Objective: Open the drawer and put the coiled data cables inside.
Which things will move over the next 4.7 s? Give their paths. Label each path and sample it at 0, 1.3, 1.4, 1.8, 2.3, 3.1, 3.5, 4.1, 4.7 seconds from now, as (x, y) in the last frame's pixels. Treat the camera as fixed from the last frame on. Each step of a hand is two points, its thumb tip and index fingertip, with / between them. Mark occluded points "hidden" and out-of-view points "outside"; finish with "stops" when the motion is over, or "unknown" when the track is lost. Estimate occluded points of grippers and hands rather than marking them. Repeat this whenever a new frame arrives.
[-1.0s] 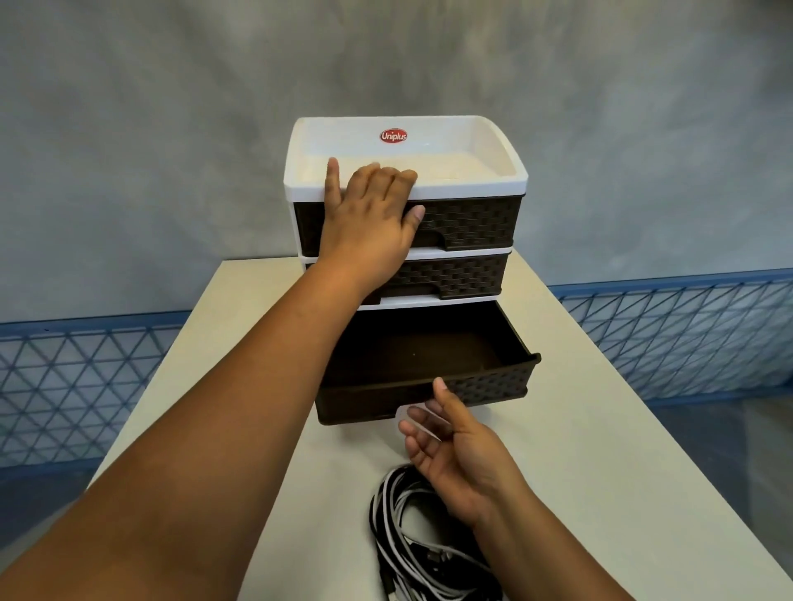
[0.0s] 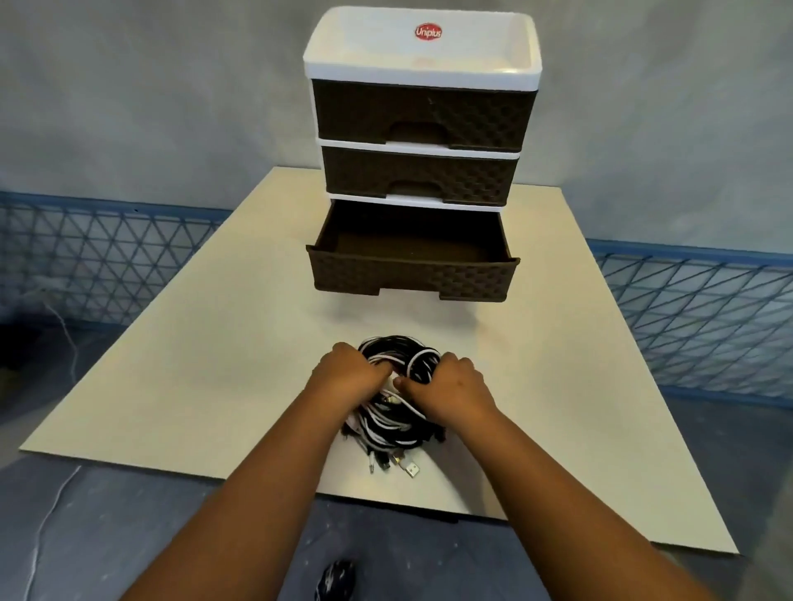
coiled bundle of black and white data cables: (394, 397) (416, 201) (416, 195) (407, 219) (405, 222) (409, 232) (404, 231) (397, 226) (409, 228)
left hand: (392, 364)/(356, 366) (389, 169)/(377, 165) (393, 168)/(379, 167) (394, 202)/(400, 222) (392, 213)/(402, 228) (391, 226)/(400, 236) (374, 225)/(391, 234) (368, 254)/(398, 222) (407, 260)/(414, 231)
right hand: (396, 375)/(438, 365) (440, 185)/(455, 188) (439, 179)/(451, 183) (418, 210)/(435, 228) (423, 226)/(429, 242) (420, 226)/(435, 246) (434, 191)/(450, 212) (458, 252)/(443, 250) (440, 240)/(430, 239)

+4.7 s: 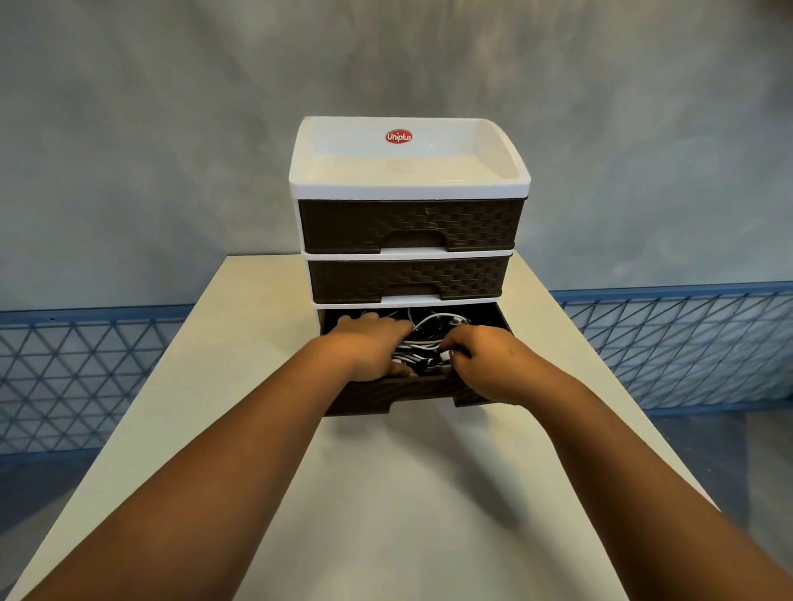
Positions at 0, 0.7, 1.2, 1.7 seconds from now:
coiled bundle of black and white data cables: (424, 346) (424, 341) (419, 321) (419, 321)
dark brown woven-pattern plastic drawer: (419, 385) (419, 385) (421, 382) (408, 337)
left hand: (415, 369)/(412, 332) (403, 363)/(416, 318) (353, 387)/(319, 318) (347, 338)/(315, 295)
right hand: (452, 349)/(438, 345) (458, 356)/(423, 311) (497, 375)/(516, 319) (476, 328)/(493, 299)

